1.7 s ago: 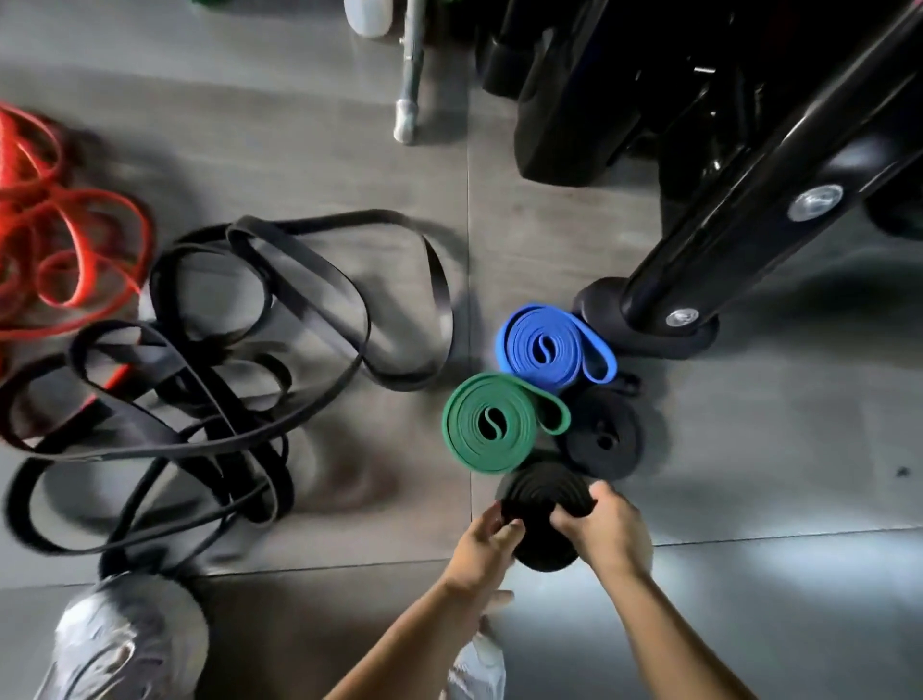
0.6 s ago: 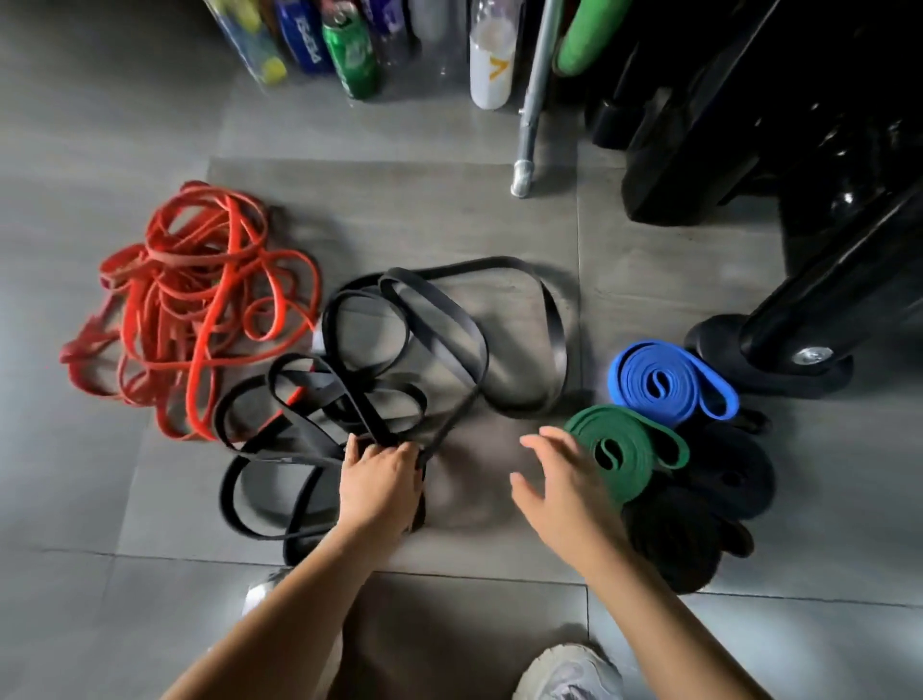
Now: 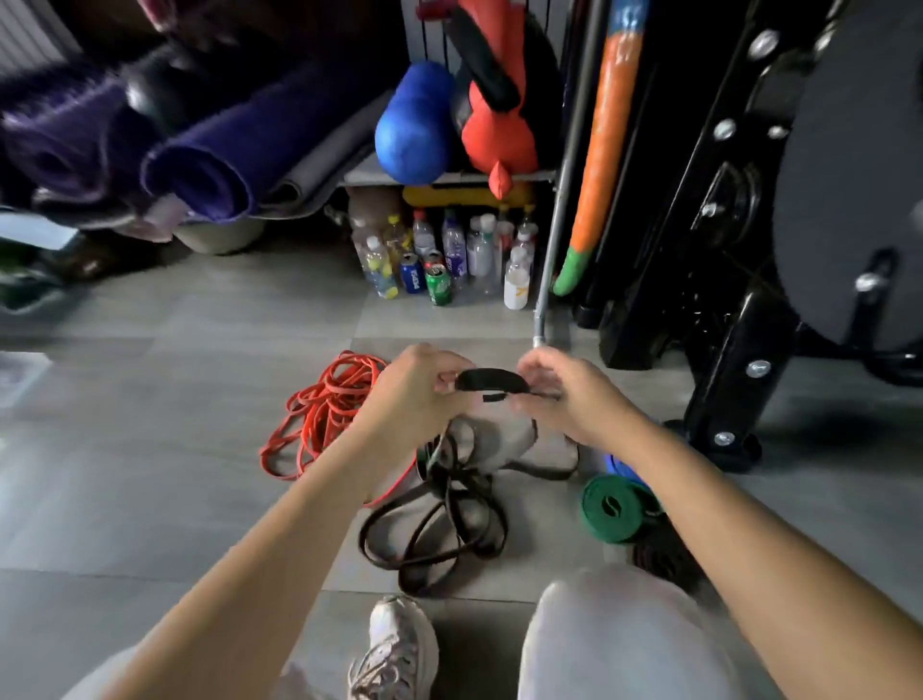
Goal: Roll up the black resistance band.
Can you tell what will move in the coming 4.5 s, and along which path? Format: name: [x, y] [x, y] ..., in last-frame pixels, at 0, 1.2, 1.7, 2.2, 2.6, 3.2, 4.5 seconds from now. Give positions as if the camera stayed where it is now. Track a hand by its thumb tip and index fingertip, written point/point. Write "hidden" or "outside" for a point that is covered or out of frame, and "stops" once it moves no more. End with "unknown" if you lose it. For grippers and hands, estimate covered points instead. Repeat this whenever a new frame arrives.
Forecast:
black resistance band: [490, 397] [492, 516] [507, 533] [502, 544] [521, 557] [512, 547] [511, 526]
left hand: [482, 398]/[486, 392] [469, 582]/[444, 399] [486, 611]/[495, 593] [475, 646]/[475, 548] [519, 657]/[526, 586] [551, 673]/[549, 607] [495, 644]/[517, 572]
right hand: [502, 405]/[510, 383] [502, 553]/[467, 495] [501, 673]/[497, 584] outside/[481, 672] [521, 643]/[536, 629] outside/[531, 676] [531, 629]/[527, 610]

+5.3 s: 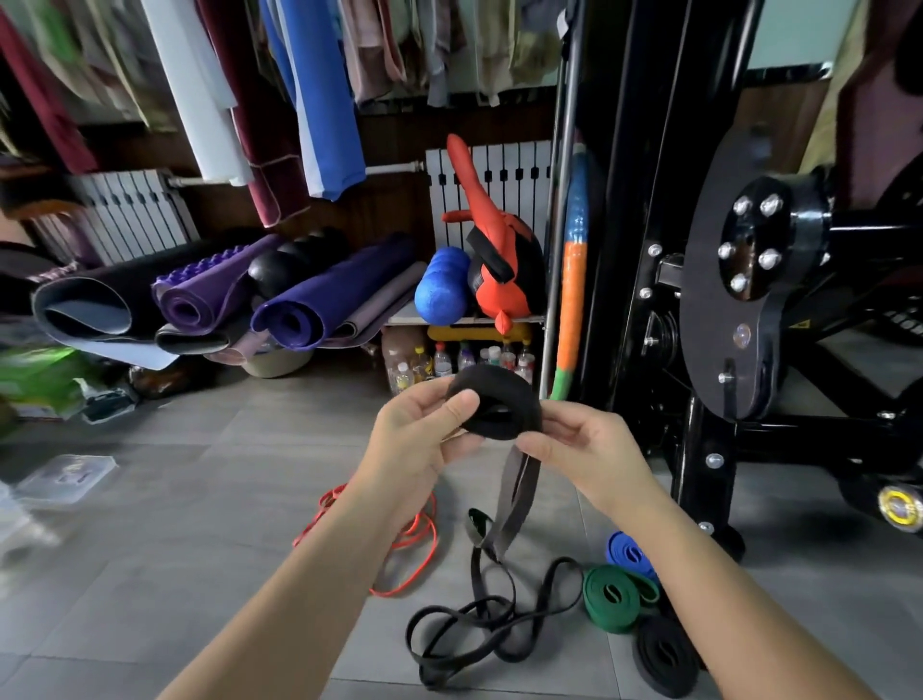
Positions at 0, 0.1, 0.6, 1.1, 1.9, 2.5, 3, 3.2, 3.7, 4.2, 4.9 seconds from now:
black resistance band: [493, 403] [491, 384] [502, 400] [505, 387] [511, 477] [501, 479] [497, 493] [501, 480] [499, 524] [514, 520] [513, 494]
left hand: [474, 398]/[485, 379] [467, 385]/[485, 371] [516, 405]/[504, 379] [495, 381]/[503, 365] [514, 478]/[515, 452] [500, 482]/[496, 438] [500, 484]/[514, 463] [492, 471]/[497, 450] [507, 523]/[500, 507] [507, 524]/[508, 503] [503, 497]/[507, 466]
right hand: [516, 440]/[511, 408] [515, 410]/[510, 380] [512, 403]/[502, 386] [526, 429]/[520, 402] [529, 490]/[523, 469] [521, 505]/[509, 478] [526, 531]/[521, 495] [526, 508]/[521, 476] [518, 528]/[509, 497] [536, 542]/[526, 509] [548, 522]/[537, 486]

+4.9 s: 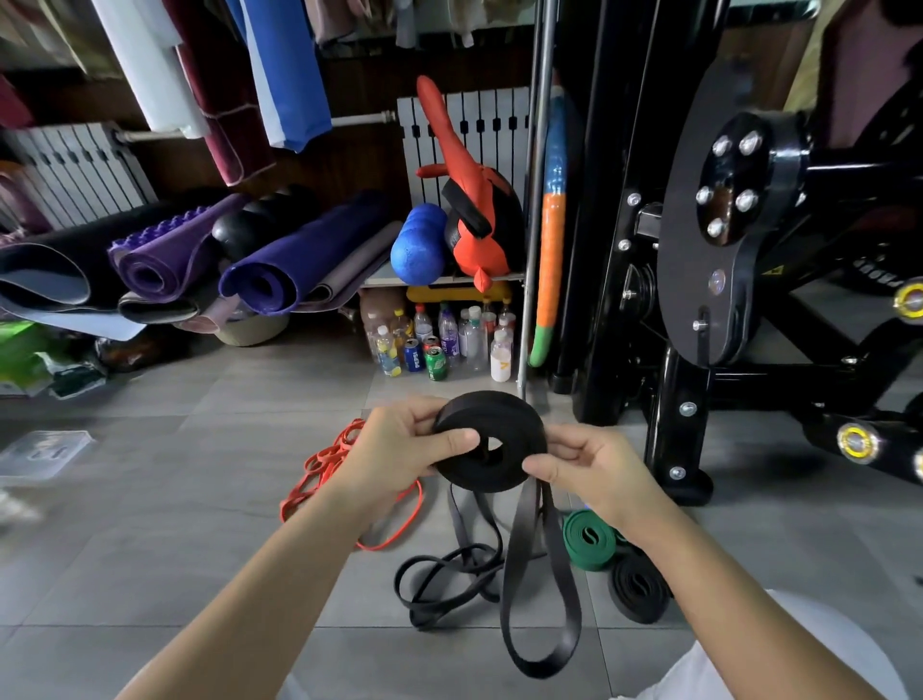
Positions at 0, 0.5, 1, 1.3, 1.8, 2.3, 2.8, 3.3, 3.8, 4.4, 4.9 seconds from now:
black resistance band: [489, 442] [481, 465] [487, 454] [481, 494] [472, 453] [467, 490] [414, 441] [380, 453] [438, 461] [449, 465] [467, 470]
left hand: [479, 444]/[482, 414] [481, 455]/[480, 437] [468, 452]/[469, 430] [490, 496]/[481, 466] [477, 444]/[476, 427] [481, 484]/[461, 467] [419, 430]/[406, 420] [384, 443]/[374, 435] [446, 455]/[433, 445] [454, 463]/[450, 440] [467, 468]/[464, 447]
right hand: [524, 468]/[513, 433] [489, 472]/[483, 448] [517, 466]/[507, 440] [484, 491]/[481, 477] [509, 479]/[496, 440] [490, 492]/[484, 459] [548, 514]/[545, 516] [591, 473]/[571, 471] [483, 475]/[486, 434] [488, 487]/[479, 447] [505, 474]/[498, 448]

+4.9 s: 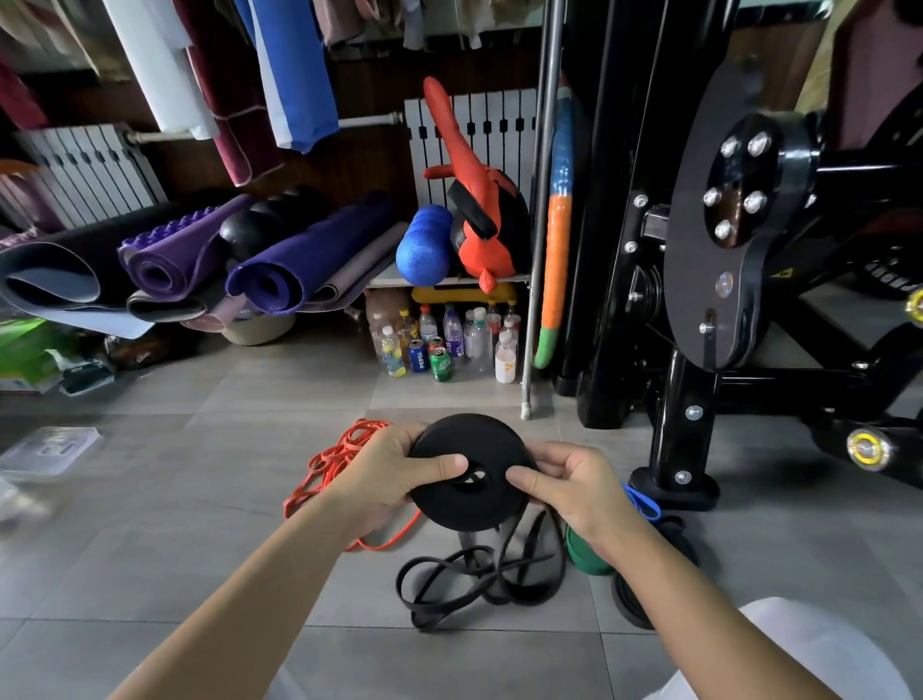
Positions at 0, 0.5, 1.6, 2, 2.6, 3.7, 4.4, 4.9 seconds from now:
black resistance band: [469, 472] [473, 496] [497, 452] [507, 446] [607, 438] [591, 603] stops
left hand: [469, 469]/[466, 449] [484, 495]/[471, 479] [474, 440]/[481, 432] [489, 436]/[492, 432] [596, 429]/[594, 434] [576, 608]/[581, 603] [510, 575]/[505, 564] [491, 598]/[487, 569]
right hand: [507, 476]/[500, 450] [489, 487]/[479, 455] [546, 445]/[550, 411] [524, 459]/[561, 432] [604, 438]/[646, 429] [597, 617]/[635, 602] [532, 569]/[524, 559] [526, 578]/[525, 570]

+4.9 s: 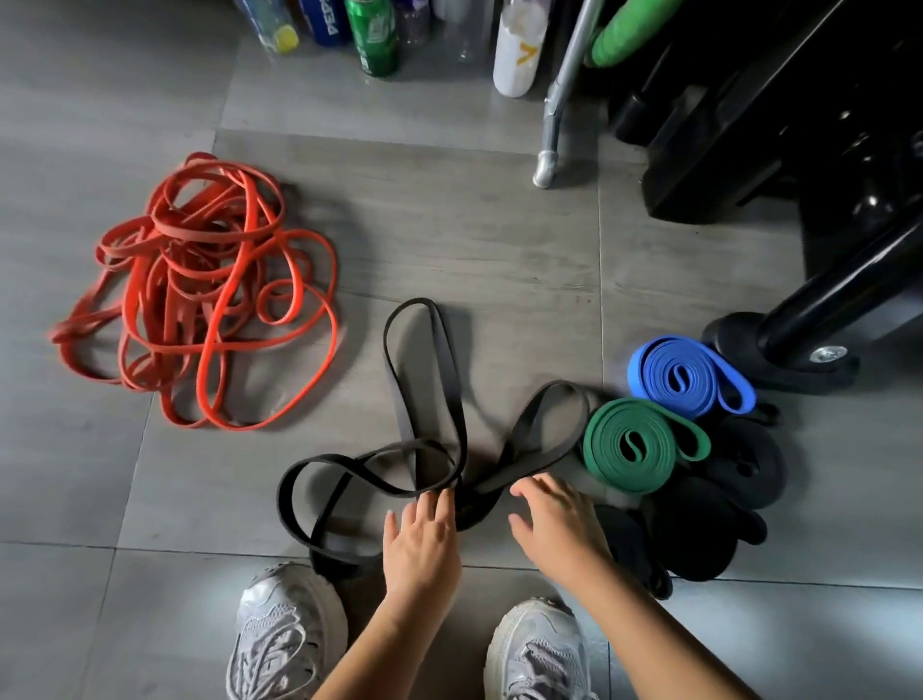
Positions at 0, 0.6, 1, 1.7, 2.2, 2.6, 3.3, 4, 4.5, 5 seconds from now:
black resistance band: [425, 462] [440, 482] [461, 546] hidden hidden hidden hidden hidden hidden hidden
left hand: [446, 530]/[442, 474] [443, 516]/[450, 483] outside/[437, 590] unknown
right hand: [509, 507]/[508, 484] [496, 496]/[487, 473] [534, 609]/[502, 535] unknown

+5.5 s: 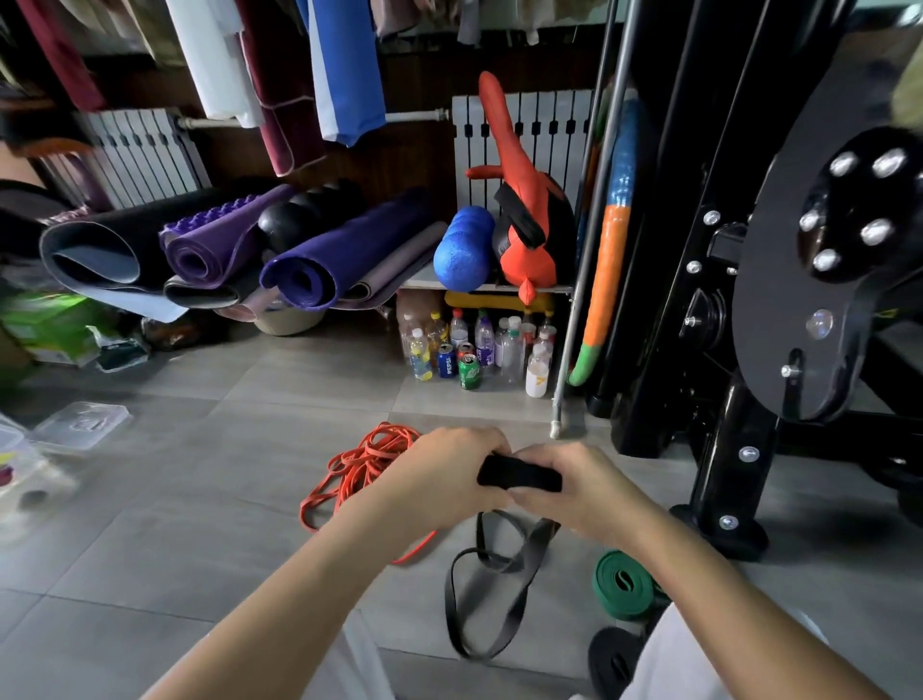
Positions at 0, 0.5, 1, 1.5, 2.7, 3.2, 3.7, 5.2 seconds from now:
black resistance band: [516, 475] [508, 480] [514, 461] [511, 481] [499, 451] [506, 484] [515, 456] [501, 495]
left hand: [510, 490]/[511, 463] [498, 488]/[507, 454] [502, 459]/[500, 408] [502, 489]/[502, 460] [487, 447]/[504, 425] [497, 502]/[505, 460] [502, 460]/[513, 427] [504, 499]/[507, 460]
right hand: [510, 496]/[503, 488] [508, 512]/[508, 472] [517, 484]/[508, 462] [519, 507]/[504, 471] [503, 491]/[499, 446] [497, 503]/[513, 498] [519, 523]/[518, 477] [505, 511]/[498, 483]

